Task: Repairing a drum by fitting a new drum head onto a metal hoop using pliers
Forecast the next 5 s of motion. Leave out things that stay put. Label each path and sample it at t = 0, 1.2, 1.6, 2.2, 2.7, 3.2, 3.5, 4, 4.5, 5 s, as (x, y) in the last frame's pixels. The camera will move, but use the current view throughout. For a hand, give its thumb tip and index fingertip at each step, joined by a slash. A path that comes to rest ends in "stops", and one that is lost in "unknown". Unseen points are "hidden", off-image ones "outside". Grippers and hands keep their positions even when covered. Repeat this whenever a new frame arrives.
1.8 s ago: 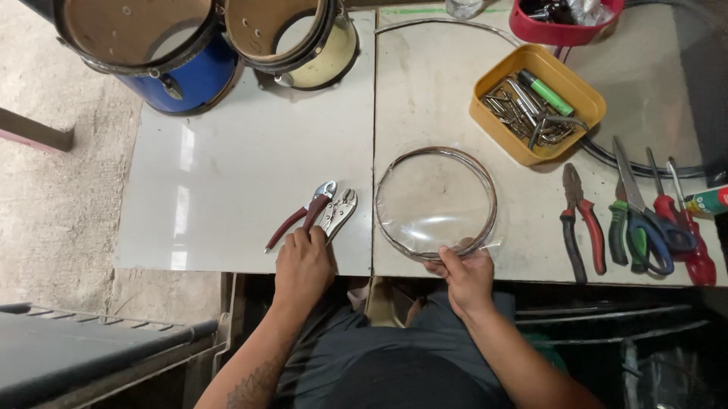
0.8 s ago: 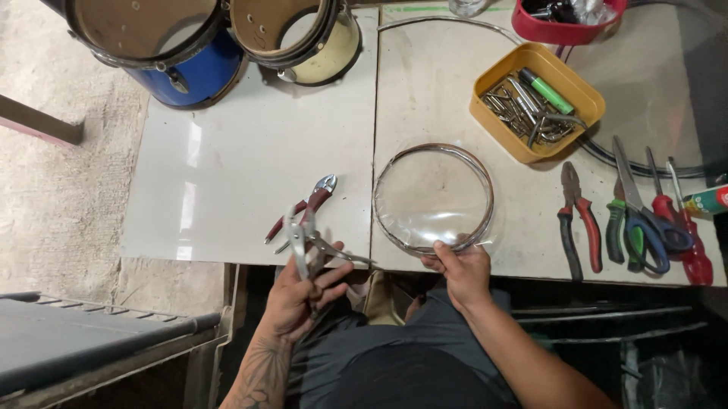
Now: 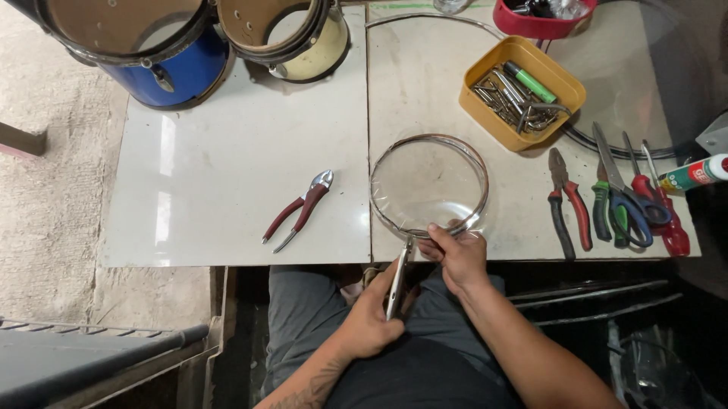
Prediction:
silver locking pliers: (398, 281) (403, 273) (401, 276) (401, 275) (377, 279) (399, 282) (404, 280) (406, 281) (409, 280) (401, 280)
left hand: (400, 322)/(408, 257) (404, 313)/(420, 245) (401, 314)/(415, 250) (401, 310)/(413, 251) (378, 305)/(397, 279) (398, 330)/(410, 269) (405, 328)/(420, 273) (404, 325)/(415, 299) stops
right hand: (431, 226)/(447, 226) (426, 233)/(441, 230) (426, 236)/(441, 235) (424, 245)/(435, 236) (424, 240)/(425, 241) (425, 233)/(437, 236) (425, 233)/(438, 237) (426, 236)/(442, 238) (427, 235)/(443, 241) (420, 235)/(431, 254)

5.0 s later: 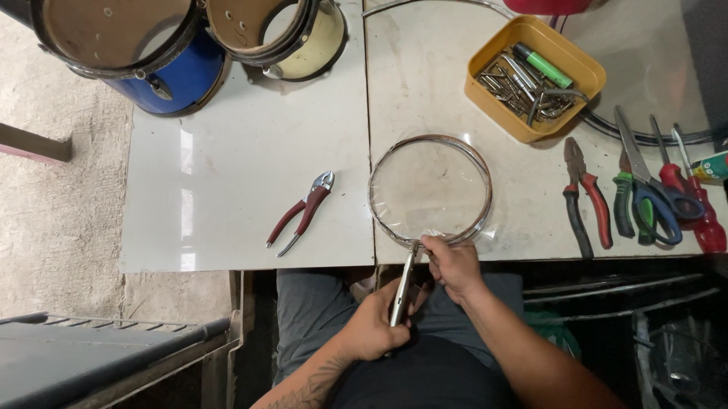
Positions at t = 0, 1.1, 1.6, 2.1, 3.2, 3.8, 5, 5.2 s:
metal hoop with clear plastic drum head: (431, 192) (432, 190) (432, 190) (431, 191) (464, 172) (477, 175) (662, 228) (676, 252)
silver locking pliers: (404, 286) (401, 284) (401, 284) (404, 284) (414, 288) (419, 285) (521, 305) (527, 321)
left hand: (406, 331)/(415, 305) (398, 335)/(409, 316) (398, 330)/(409, 315) (402, 327)/(406, 314) (408, 322)/(415, 298) (413, 311)/(416, 296) (503, 335)/(514, 325) (508, 346)/(516, 338)
right hand: (425, 236)/(436, 256) (424, 238)/(436, 255) (424, 237)/(435, 255) (424, 237)/(434, 254) (437, 244)/(447, 263) (443, 250)/(454, 268) (595, 293)/(588, 309) (604, 314)/(598, 332)

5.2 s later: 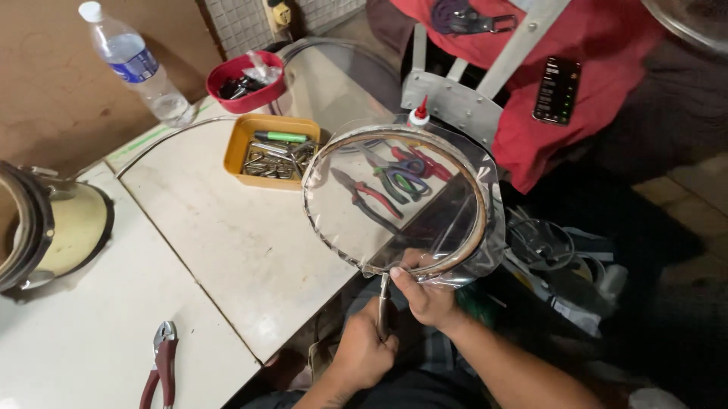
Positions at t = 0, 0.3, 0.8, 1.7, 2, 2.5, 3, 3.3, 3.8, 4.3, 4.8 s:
metal hoop with clear plastic drum head: (396, 204) (394, 217) (321, 247) (281, 257) (284, 253) (286, 252) (286, 256) (262, 244) (216, 239) (223, 230) (222, 210)
silver locking pliers: (383, 308) (380, 321) (334, 352) (307, 373) (307, 371) (306, 371) (311, 370) (293, 361) (281, 343) (285, 326) (301, 309)
left hand: (387, 337)/(385, 327) (383, 353)/(380, 343) (345, 383)/(344, 369) outside/(315, 394) outside/(322, 391) outside/(321, 395) (320, 408)/(326, 394) (311, 384)/(311, 382) (301, 351)/(303, 345) (303, 326)/(295, 335) (196, 397)/(139, 391)
right hand: (395, 269)/(406, 281) (394, 284)/(402, 293) (336, 321)/(353, 329) (295, 334)/(318, 341) (297, 328)/(318, 336) (297, 328)/(314, 336) (296, 332)/(313, 338) (296, 321)/(297, 321) (315, 407)/(301, 317) (296, 382)/(278, 338) (310, 355)/(293, 331)

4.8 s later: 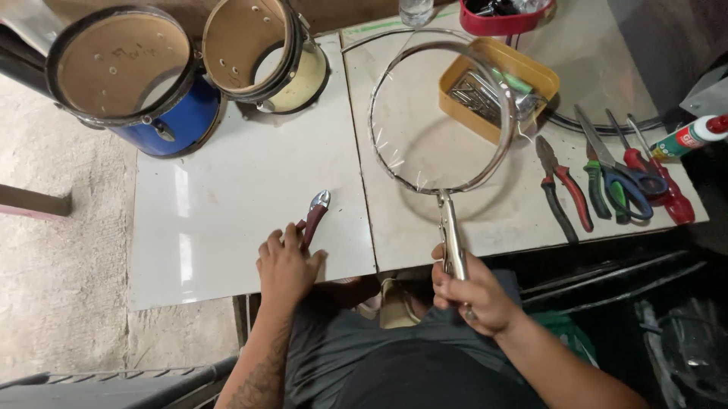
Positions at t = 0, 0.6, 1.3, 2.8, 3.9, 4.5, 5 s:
silver locking pliers: (454, 248) (463, 247) (458, 252) (445, 260) (439, 263) (436, 263) (433, 266)
pliers with dark red handles: (312, 220) (337, 223) (377, 218) (385, 222) (390, 228) (399, 228) (408, 233)
left hand: (324, 257)/(293, 226) (349, 241)/(347, 248) (372, 248)/(384, 211) (376, 252)/(391, 214) (382, 257)/(400, 223) (391, 256)/(407, 236) (398, 263)/(406, 263)
right hand: (440, 290)/(435, 261) (457, 283)/(442, 256) (452, 291)/(438, 265) (428, 294)/(425, 268) (421, 302)/(420, 273) stops

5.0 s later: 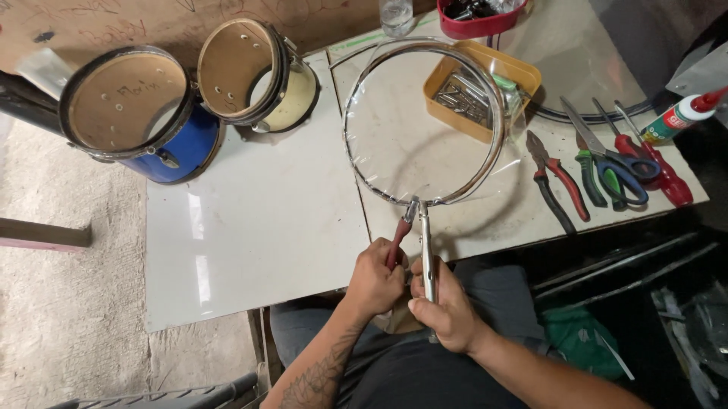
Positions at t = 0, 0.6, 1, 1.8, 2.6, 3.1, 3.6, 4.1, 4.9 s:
metal hoop with clear plastic drum head: (424, 123) (431, 118) (438, 115) (433, 126) (420, 135) (416, 138) (420, 136) (421, 138) (422, 174)
silver locking pliers: (428, 267) (437, 276) (442, 281) (437, 283) (433, 282) (432, 282) (433, 282) (432, 284) (440, 275)
pliers with dark red handles: (400, 236) (382, 245) (386, 250) (382, 251) (382, 248) (386, 250) (391, 253) (396, 253) (352, 245)
left hand: (394, 266)/(403, 266) (378, 273)/(394, 239) (381, 277)/(397, 254) (379, 275)/(394, 245) (375, 276)/(387, 272) (382, 275)/(395, 245) (387, 278)/(400, 246) (389, 280)/(404, 265) (345, 261)/(339, 254)
right hand: (413, 303)/(413, 275) (421, 315)/(421, 287) (429, 320)/(428, 287) (424, 324)/(422, 292) (421, 323)/(420, 300) (422, 325)/(416, 295) (420, 320)/(419, 295) (419, 322)/(419, 299) (426, 302)/(427, 287)

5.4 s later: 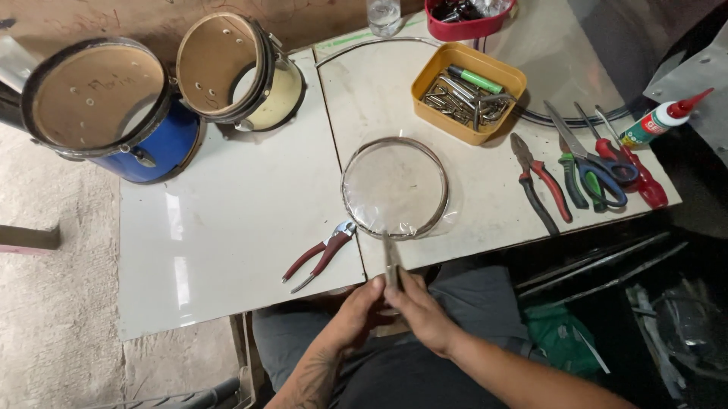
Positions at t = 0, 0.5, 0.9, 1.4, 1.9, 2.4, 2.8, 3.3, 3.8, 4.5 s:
metal hoop with clear plastic drum head: (395, 189) (394, 188) (394, 187) (397, 199) (400, 211) (401, 211) (402, 209) (408, 210) stops
silver locking pliers: (391, 269) (328, 261) (282, 230) stops
pliers with dark red handles: (324, 253) (324, 253) (324, 253) (324, 253) (324, 253) (324, 253) (324, 253) (324, 253) (329, 244) (359, 286)
left hand: (383, 277)/(415, 283) (343, 296)/(348, 253) (295, 265)/(272, 240) (381, 257)/(375, 228) (406, 268)/(399, 255) (403, 260)/(397, 259) (405, 247)/(398, 253) (387, 245)/(375, 235) (314, 269)/(310, 244) (372, 319)/(380, 311)
right hand: (388, 288)/(386, 253) (434, 245)/(431, 240) (440, 209)/(443, 214) (443, 244)/(441, 225) (421, 270)/(427, 247) (420, 266)/(429, 250) (416, 254)/(428, 247) (421, 252)/(429, 244) (427, 249)/(435, 244) (420, 244)/(434, 240)

